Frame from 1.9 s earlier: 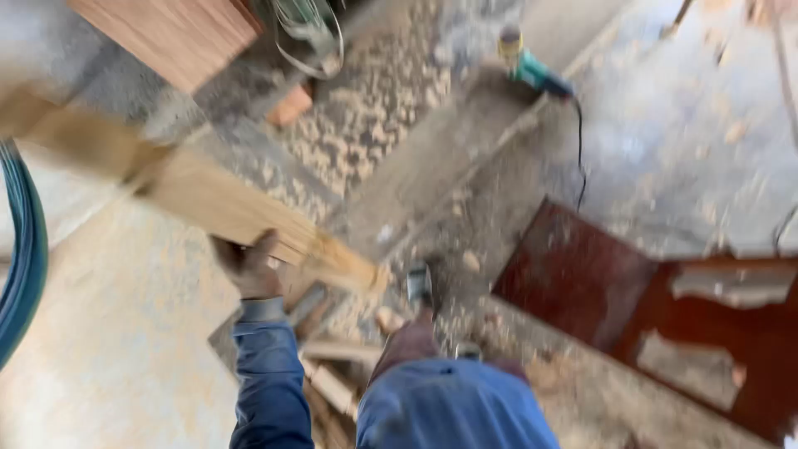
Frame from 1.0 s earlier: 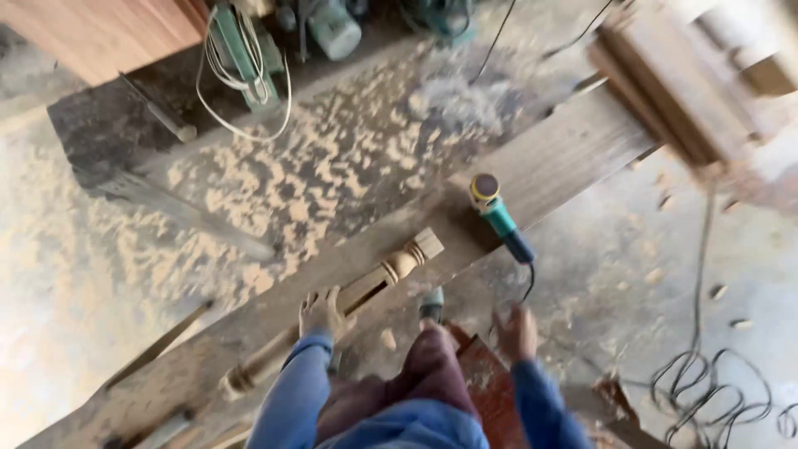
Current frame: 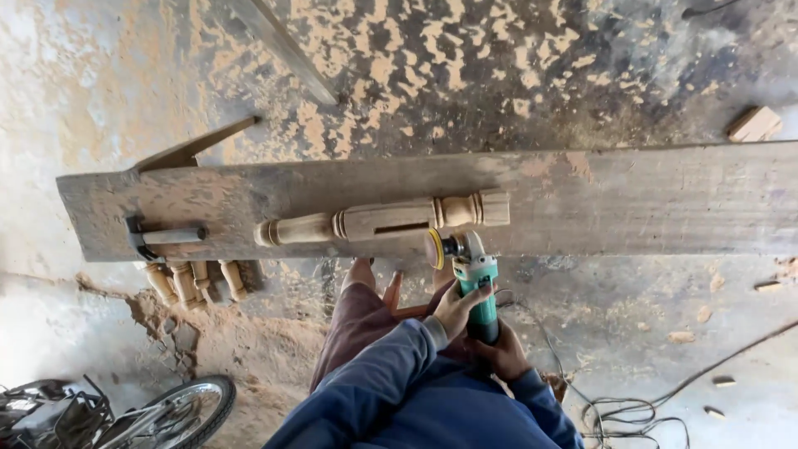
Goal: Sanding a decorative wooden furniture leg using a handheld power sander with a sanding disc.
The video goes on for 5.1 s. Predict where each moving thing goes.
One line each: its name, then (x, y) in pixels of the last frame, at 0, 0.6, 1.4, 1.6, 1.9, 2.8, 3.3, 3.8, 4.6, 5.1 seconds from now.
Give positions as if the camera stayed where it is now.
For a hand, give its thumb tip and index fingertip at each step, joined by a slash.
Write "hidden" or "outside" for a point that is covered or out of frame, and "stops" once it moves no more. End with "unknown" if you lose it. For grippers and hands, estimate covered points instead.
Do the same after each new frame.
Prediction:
teal and black power sander: (475, 281) (397, 311) (407, 328) (400, 316) (374, 318) (356, 329) (395, 324) (374, 311) (404, 303) (382, 302)
left hand: (489, 291)/(490, 282) (426, 318)/(438, 290) (415, 277)/(422, 264) (446, 272)/(465, 273) (420, 266)/(437, 266) (404, 267)/(415, 258) (447, 264)/(456, 257) (422, 252)/(432, 244) (466, 247)/(477, 242) (440, 245)/(450, 237)
right hand: (473, 339)/(477, 320) (465, 333)/(471, 301) (455, 287)/(450, 272) (461, 275)/(456, 258) (429, 279)/(428, 257) (406, 311)/(414, 272) (442, 307)/(454, 271) (423, 297)/(434, 259) (450, 294)/(463, 257) (431, 291)/(442, 255)

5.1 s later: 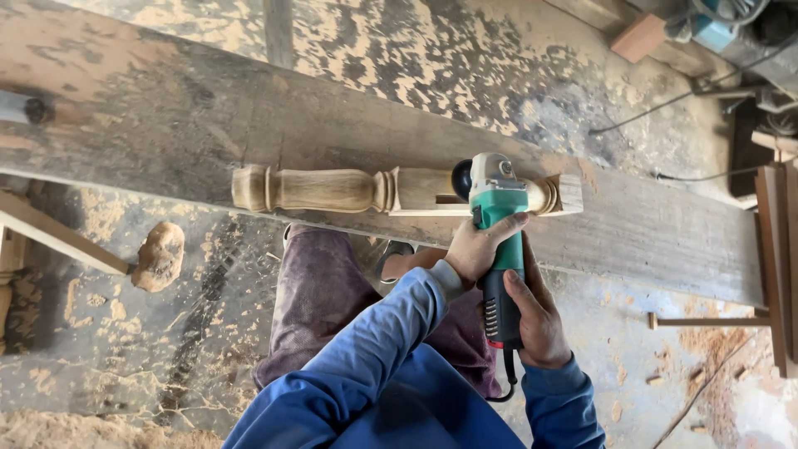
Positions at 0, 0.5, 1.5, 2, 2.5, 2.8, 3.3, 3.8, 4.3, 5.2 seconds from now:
teal and black power sander: (500, 237) (457, 227) (516, 273) (554, 285) (518, 252) (490, 246) (449, 231) (480, 254) (511, 262) (496, 287)
left hand: (519, 217)/(520, 218) (473, 206)/(478, 209) (533, 256)/(534, 259) (578, 269)/(570, 275) (537, 236)/(535, 242) (509, 226)/(512, 229) (461, 207)/(467, 212) (492, 232)/(497, 231) (528, 244)/(531, 248) (510, 268)/(513, 266)
right hand: (513, 272)/(515, 235) (479, 265)/(478, 223) (529, 316)/(536, 272) (558, 321)/(570, 283) (525, 290)/(534, 253) (501, 283)/(512, 244) (465, 270)/(473, 228) (491, 297)/(500, 252) (517, 301)/(527, 262) (504, 334)/(515, 288)

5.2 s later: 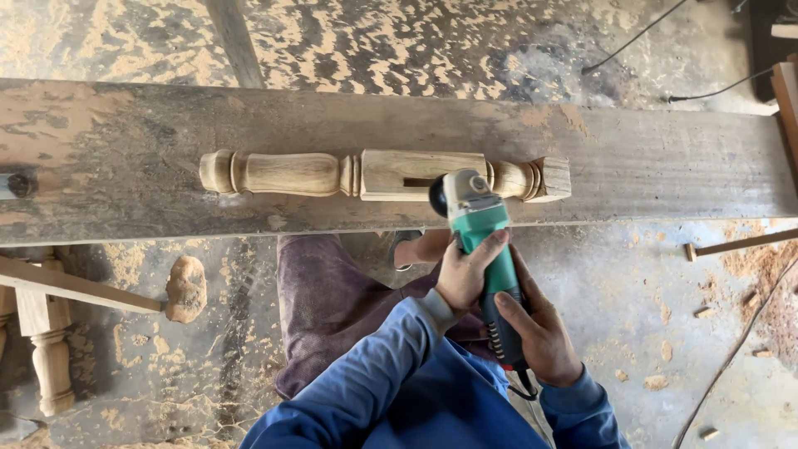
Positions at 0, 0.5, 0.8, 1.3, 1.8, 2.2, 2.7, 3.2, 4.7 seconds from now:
turned wooden furniture leg: (385, 175) (385, 175) (385, 175) (385, 175) (385, 175) (385, 175) (385, 175) (385, 175) (321, 199)
teal and black power sander: (487, 256) (468, 260) (410, 251) (499, 241) (438, 239) (456, 223) (463, 227) (618, 292) (541, 210)
left hand: (498, 235)/(503, 233) (480, 243)/(484, 240) (410, 229)/(419, 229) (511, 220)/(514, 224) (439, 213)/(449, 213) (465, 202)/(472, 203) (467, 205)/(474, 206) (537, 255)/(503, 214) (394, 221)/(372, 171)
right hand: (501, 300)/(507, 254) (483, 298)/(498, 252) (433, 293)/(441, 240) (506, 278)/(521, 237) (450, 279)/(458, 228) (465, 259)/(480, 216) (474, 270)/(485, 219) (597, 313)/(600, 269) (534, 194)/(528, 210)

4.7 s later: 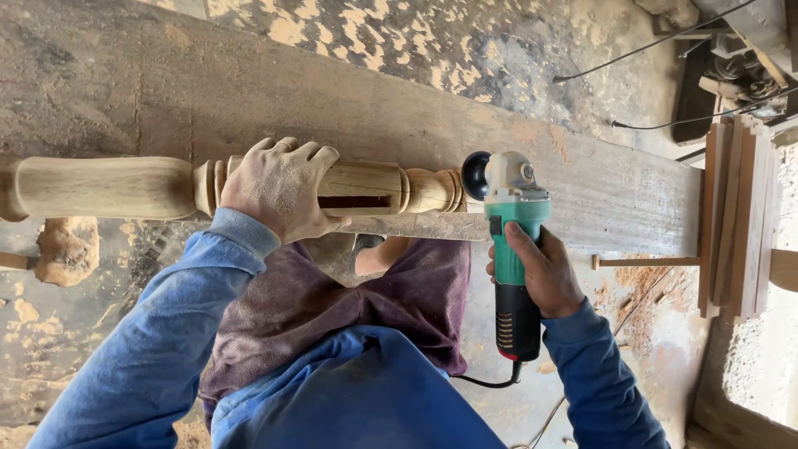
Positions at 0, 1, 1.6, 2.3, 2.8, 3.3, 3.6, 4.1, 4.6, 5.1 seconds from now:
turned wooden furniture leg: (256, 187) (255, 186) (253, 183) (250, 182) (261, 182) (273, 206) (277, 174) (262, 170) stops
teal and black power sander: (515, 243) (513, 271) (525, 238) (524, 233) (525, 260) (545, 312) (540, 291) (524, 258) (524, 221) (533, 233)
left hand: (349, 227)/(329, 156) (352, 224)/(328, 153) (349, 223)/(327, 149) (351, 221)/(330, 147) (354, 219)/(328, 148) (360, 219)/(340, 151) (371, 171)/(323, 139) (374, 177)/(326, 145) stops
right hand: (514, 227)/(498, 236) (511, 257)/(498, 260) (523, 221)/(508, 227) (524, 215)/(508, 221) (523, 246)/(508, 250) (554, 299)/(533, 294) (546, 277)/(527, 273) (524, 243)/(506, 246) (525, 205)/(507, 211) (536, 214)/(517, 220)

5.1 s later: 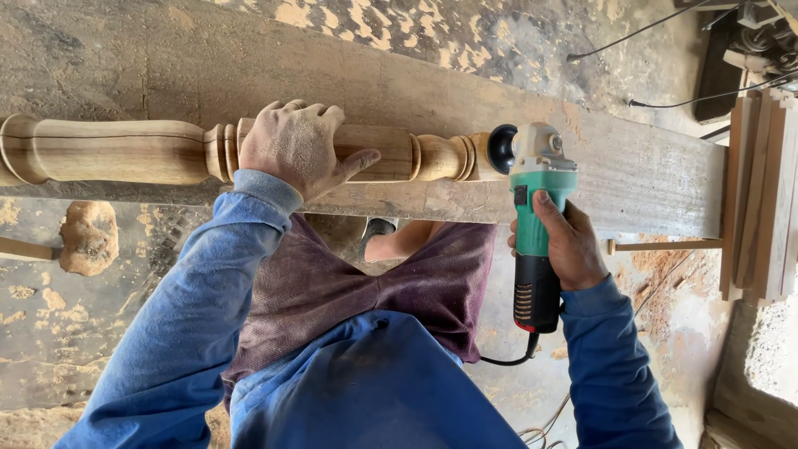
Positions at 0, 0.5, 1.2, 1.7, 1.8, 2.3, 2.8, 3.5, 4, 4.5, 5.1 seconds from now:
teal and black power sander: (539, 215) (533, 244) (531, 225) (532, 243) (537, 242) (534, 231) (535, 194) (541, 239) (539, 203) (537, 200) (565, 249)
left hand: (378, 160)/(328, 130) (379, 157)/(330, 128) (377, 155)/(327, 127) (378, 155)/(327, 123) (378, 154)/(327, 123) (376, 153)/(326, 123) (375, 152)/(324, 125) (377, 150)/(327, 120) (379, 151)/(327, 121) (378, 149)/(325, 120) (372, 178)/(354, 104)
right hand: (542, 195)/(523, 203) (536, 226)/(519, 233) (534, 207)/(516, 213) (536, 225)/(519, 229) (537, 225)/(520, 229) (534, 213)/(517, 218) (536, 173)/(517, 182) (544, 222)/(526, 226) (540, 184)/(521, 192) (539, 178)/(518, 187) (575, 228)/(550, 230)

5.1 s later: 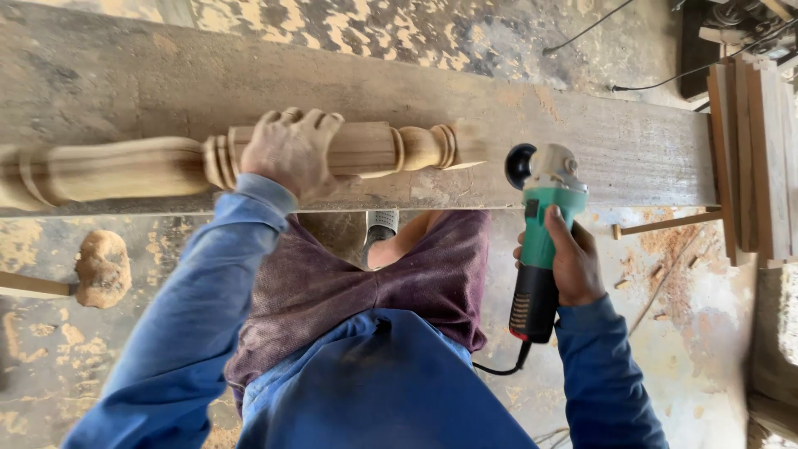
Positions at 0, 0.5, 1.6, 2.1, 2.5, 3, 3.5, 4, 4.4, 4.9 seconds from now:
turned wooden furniture leg: (256, 158) (289, 144) stops
teal and black power sander: (546, 232) (457, 235) (354, 223) (443, 231) (413, 225) (408, 231) (386, 212) (449, 210) (361, 191) (442, 190)
left hand: (356, 185)/(332, 119) (462, 220)/(471, 215) (345, 190)/(374, 194) (446, 194)/(465, 216) (411, 193)/(431, 205) (395, 200)/(422, 208) (378, 182)/(403, 192) (446, 177)/(460, 187) (349, 160)/(377, 170) (438, 155)/(454, 168)
right hand: (551, 210)/(531, 217) (476, 249)/(471, 215) (394, 273)/(374, 274) (465, 282)/(440, 285) (441, 279)/(415, 276) (434, 291)/(410, 269) (424, 266)/(400, 253) (469, 266)/(443, 260) (405, 246)/(382, 232) (467, 244)/(441, 242)

